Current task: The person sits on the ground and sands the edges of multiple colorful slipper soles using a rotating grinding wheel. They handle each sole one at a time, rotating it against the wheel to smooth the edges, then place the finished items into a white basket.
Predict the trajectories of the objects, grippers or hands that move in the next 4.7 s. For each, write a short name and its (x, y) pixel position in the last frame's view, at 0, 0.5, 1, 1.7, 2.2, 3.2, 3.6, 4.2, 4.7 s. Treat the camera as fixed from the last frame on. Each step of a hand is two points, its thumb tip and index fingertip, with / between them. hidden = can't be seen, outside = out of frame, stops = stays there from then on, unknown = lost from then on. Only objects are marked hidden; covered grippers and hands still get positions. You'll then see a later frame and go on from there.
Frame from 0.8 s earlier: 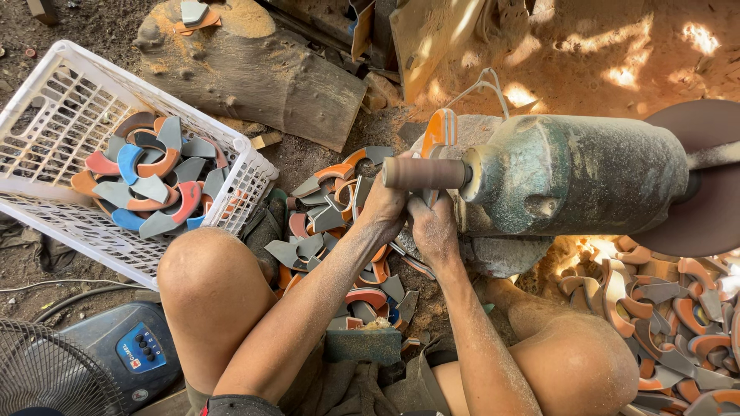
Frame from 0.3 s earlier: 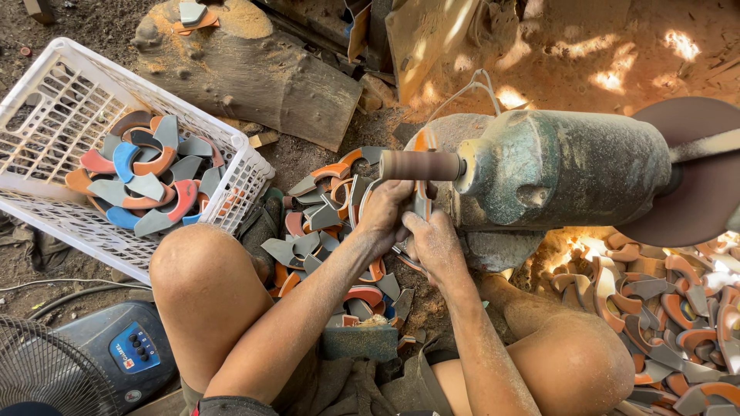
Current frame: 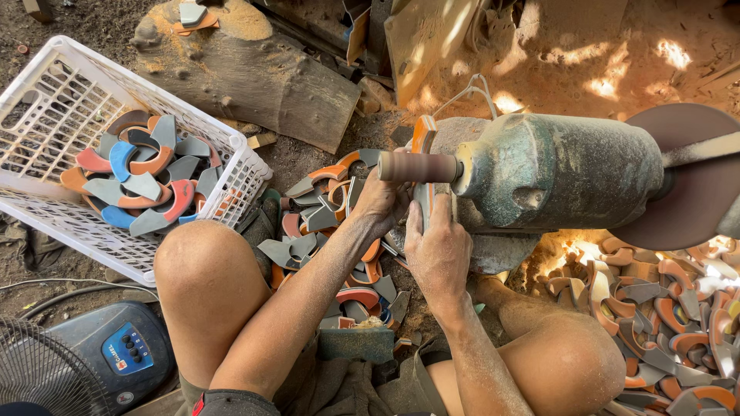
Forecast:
curved orange and grey sole piece: (424, 169) (419, 207) (421, 177) (425, 208) (426, 173) (420, 211) (417, 219) (428, 204) (428, 172)
left hand: (411, 160)/(422, 162) (408, 192)/(418, 186) (410, 174)/(419, 167) (399, 192)/(416, 185) (411, 163)/(419, 159) (398, 199)/(403, 195) (393, 211)/(398, 211) (404, 188)/(416, 177) (409, 159)/(418, 157)
right hand: (415, 206)/(429, 210) (414, 228)/(427, 234) (423, 208)/(430, 205) (438, 227)/(434, 224) (428, 203)/(425, 201) (440, 232)/(435, 227) (437, 241)/(432, 235) (441, 221)/(436, 216) (429, 204)/(426, 204)

